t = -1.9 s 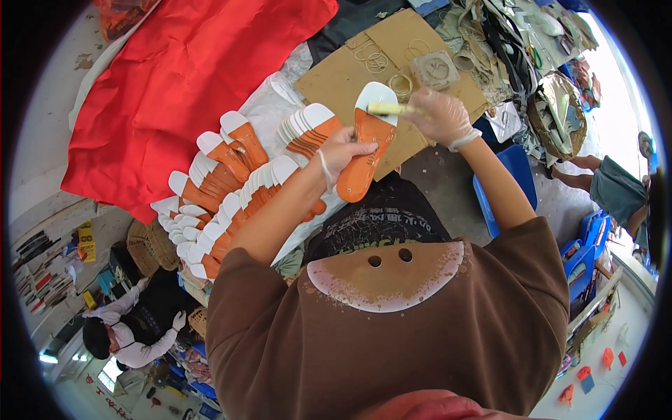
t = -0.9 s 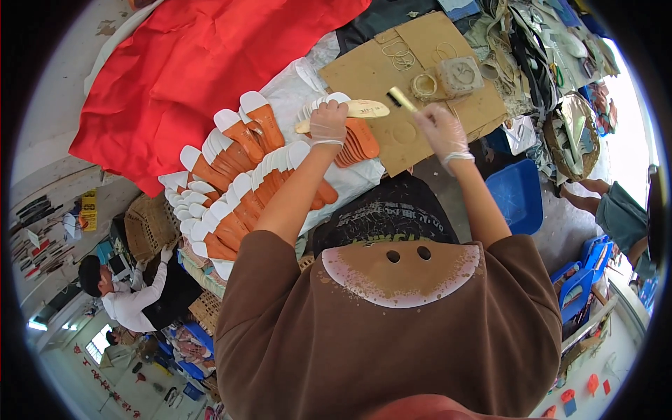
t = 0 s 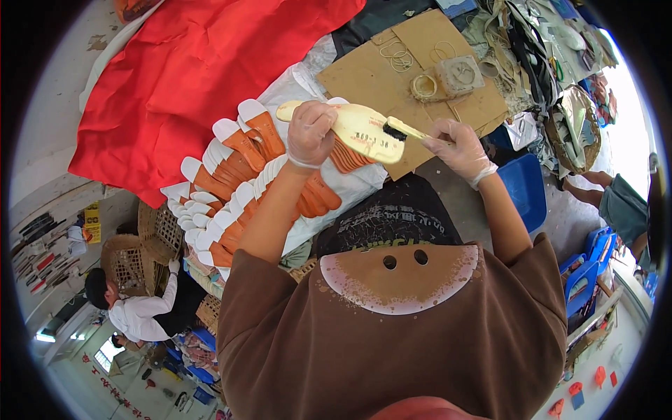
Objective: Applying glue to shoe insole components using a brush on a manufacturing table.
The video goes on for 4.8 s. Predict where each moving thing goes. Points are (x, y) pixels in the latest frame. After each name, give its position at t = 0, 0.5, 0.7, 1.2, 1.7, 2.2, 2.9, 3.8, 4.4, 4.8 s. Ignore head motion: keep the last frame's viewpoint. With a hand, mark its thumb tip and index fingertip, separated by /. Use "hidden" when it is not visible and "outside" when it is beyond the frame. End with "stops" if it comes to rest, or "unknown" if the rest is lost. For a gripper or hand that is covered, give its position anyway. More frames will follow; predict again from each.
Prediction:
cream-handled glue brush: (410, 131) (412, 142) (442, 106) (423, 109) (413, 108) (437, 97) (432, 97) (411, 108) (448, 83) (436, 89)
orange insole with white toe: (349, 126) (348, 141) (311, 113) (257, 124) (259, 123) (269, 118) stops
orange insole with white toe: (353, 127) (353, 127) (353, 127) (353, 127) (353, 127) (353, 127) (362, 127) (380, 131) (377, 84) (395, 95)
left hand: (329, 123)/(338, 115) (345, 128)/(344, 118) (313, 115)/(309, 109) (269, 123)/(261, 126) (276, 126)/(262, 130) (317, 120)/(302, 110) (349, 119)/(341, 102) (354, 71)/(359, 74) (335, 103)/(326, 85) (382, 139)/(363, 113)
right hand: (426, 142)/(437, 143) (437, 148)/(445, 142) (450, 128)/(454, 131) (435, 125)/(437, 131) (424, 123)/(428, 128) (438, 106)/(446, 107) (431, 110)/(430, 117) (432, 115)/(435, 108) (453, 105)/(456, 107) (439, 109)/(445, 110)

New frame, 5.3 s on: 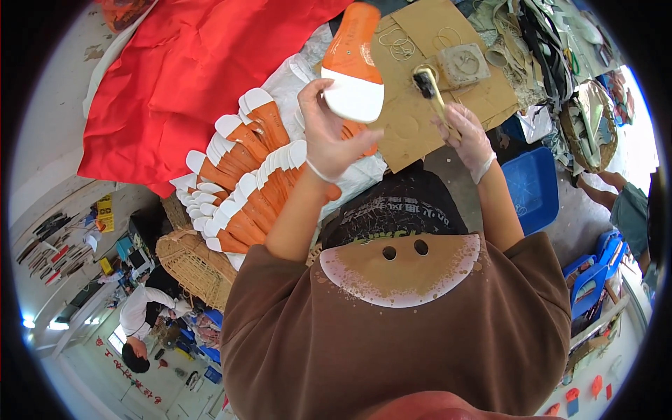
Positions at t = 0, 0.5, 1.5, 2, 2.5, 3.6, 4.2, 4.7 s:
cream-handled glue brush: (435, 94) (411, 91) (430, 147) (420, 110) (436, 80) (400, 96) (417, 112) (448, 69)
orange insole with white toe: (352, 65) (361, 98) (349, 127) (383, 98) (368, 91) (389, 127) (373, 133) (375, 143)
left hand: (371, 120)/(343, 90) (353, 79)/(351, 66) (308, 78)/(325, 73) (365, 116)/(348, 111) (354, 106)/(337, 102) (392, 134)/(395, 127) (377, 138)/(386, 132) (371, 143)/(380, 139)
right hand: (442, 112)/(434, 115) (424, 107)/(421, 114) (449, 151)/(452, 148) (426, 127)/(433, 124) (434, 104)/(437, 104) (417, 97)/(427, 86) (437, 106)/(446, 98) (453, 85)/(466, 87)

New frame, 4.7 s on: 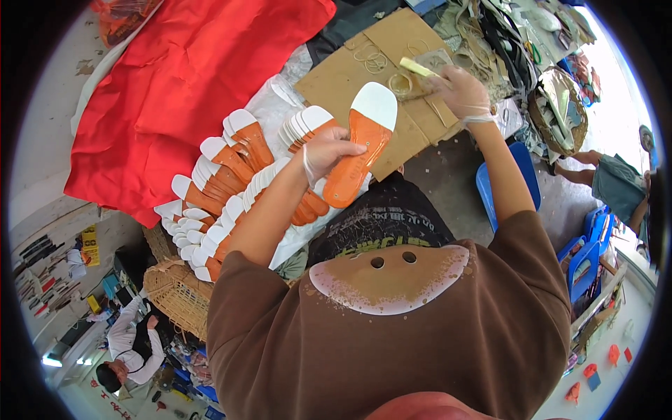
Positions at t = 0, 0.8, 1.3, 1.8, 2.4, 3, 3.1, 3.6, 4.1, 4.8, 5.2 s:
cream-handled glue brush: (422, 70) (383, 113) (381, 142) (370, 137) (420, 89) (414, 95) (416, 94) (409, 90) (407, 91) (399, 96) (386, 95)
orange insole with white toe: (363, 142) (279, 126) (253, 161) (244, 175) (232, 138) (242, 136) (242, 136) (248, 125) stops
orange insole with white toe: (322, 124) (322, 124) (322, 124) (322, 124) (322, 124) (322, 124) (322, 124) (322, 124) (339, 113) (358, 90) (369, 96)
left hand: (359, 144)/(366, 141) (288, 124)/(288, 123) (285, 137)/(289, 131) (291, 141)/(293, 128) (252, 132)/(247, 137) (254, 137)/(244, 144) (255, 138)/(242, 148) (307, 121)/(290, 111) (318, 124)/(309, 110) (320, 88)/(320, 87) (327, 73)/(334, 74)
right hand: (428, 84)/(439, 84) (395, 118)/(409, 122) (400, 143)/(407, 141) (390, 135)/(398, 130) (430, 102)/(430, 108) (421, 104)/(426, 108) (426, 104)/(431, 108) (414, 98)/(422, 99) (410, 99)/(412, 110) (412, 101)/(406, 111) (406, 102)/(410, 94)

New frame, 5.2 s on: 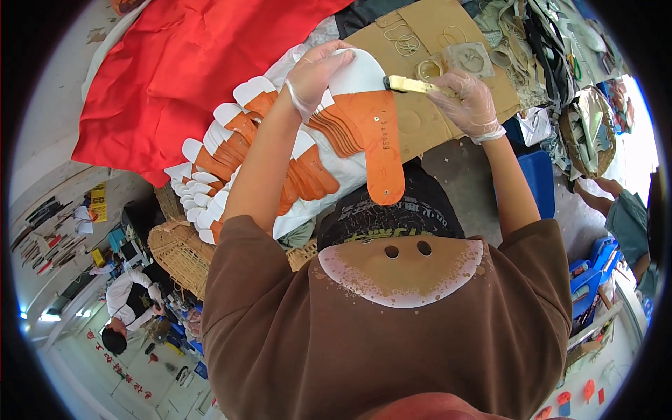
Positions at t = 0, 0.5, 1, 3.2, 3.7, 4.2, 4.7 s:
cream-handled glue brush: (412, 85) (447, 104) (468, 69) (400, 116) (445, 87) (406, 129) (390, 120)
orange insole with white toe: (374, 121) (350, 71) (379, 63) (367, 128) (362, 88) (376, 78) (374, 76)
left hand: (350, 54)/(357, 55) (281, 54)/(290, 49) (346, 109)/(322, 66) (344, 60)/(361, 55) (312, 87)/(305, 62) (355, 102)/(332, 95) (353, 102)/(331, 97)
right hand: (432, 96)/(438, 88) (458, 117)/(460, 118) (468, 88)/(467, 90) (422, 111)/(428, 107) (453, 105)/(458, 108) (415, 141)/(422, 138) (408, 130)/(416, 127)

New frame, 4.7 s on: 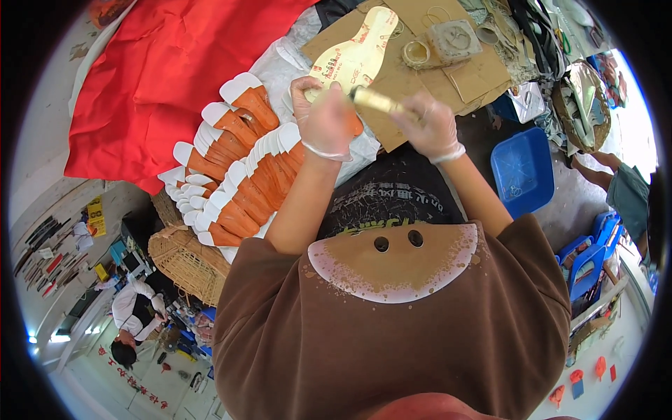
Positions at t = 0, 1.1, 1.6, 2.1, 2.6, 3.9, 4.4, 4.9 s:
cream-handled glue brush: (378, 102) (426, 7) (402, 63) (424, 70) (448, 48) (397, 124) (398, 103) (409, 79)
orange insole with white toe: (357, 58) (397, 100) (402, 114) (377, 115) (369, 117) (348, 164) (309, 96) (245, 96)
left hand: (338, 86)/(315, 83) (391, 105)/(387, 107) (391, 108)/(395, 105) (378, 112)/(378, 111) (370, 117)/(374, 116) (318, 143)/(324, 138) (306, 103)/(302, 97) (254, 93)/(254, 97)
right hand: (398, 110)/(406, 106) (409, 46)/(424, 35) (428, 69)/(436, 58) (450, 77)/(460, 70) (461, 60)/(470, 59) (426, 136)/(435, 136) (417, 121)/(423, 118) (424, 96)/(428, 101)

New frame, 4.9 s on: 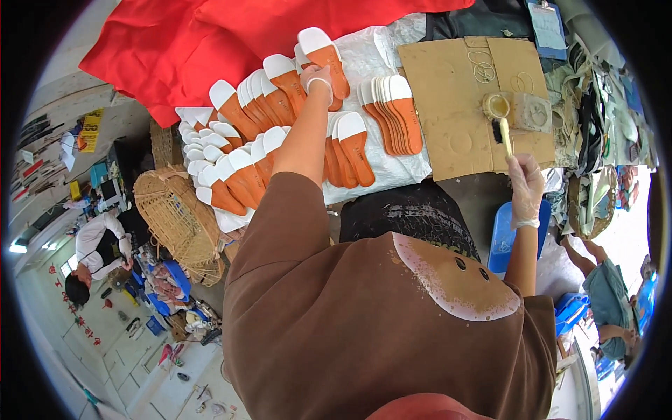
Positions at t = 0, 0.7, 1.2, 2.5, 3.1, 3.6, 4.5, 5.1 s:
cream-handled glue brush: (505, 139) (509, 144) (500, 115) (502, 128) (495, 130) (496, 121) (528, 124) (520, 137)
orange insole with white toe: (327, 65) (336, 59) (376, 60) (441, 78) stops
orange insole with white toe: (405, 111) (405, 111) (405, 111) (411, 108) (419, 111) (467, 145) (508, 117) (508, 76)
left hand: (326, 65)/(323, 69) (338, 72)/(316, 54) (354, 76)/(350, 63) (393, 89)/(368, 70) (406, 87)/(391, 81) (453, 74)/(455, 74) (473, 144)/(464, 118) (485, 120)/(492, 96)
right hand: (511, 159)/(511, 164) (512, 155)/(512, 161) (498, 123)/(504, 128) (507, 131)/(495, 134) (508, 137)/(494, 142) (509, 137)/(514, 130) (526, 144)/(524, 145) (526, 153)/(511, 152)

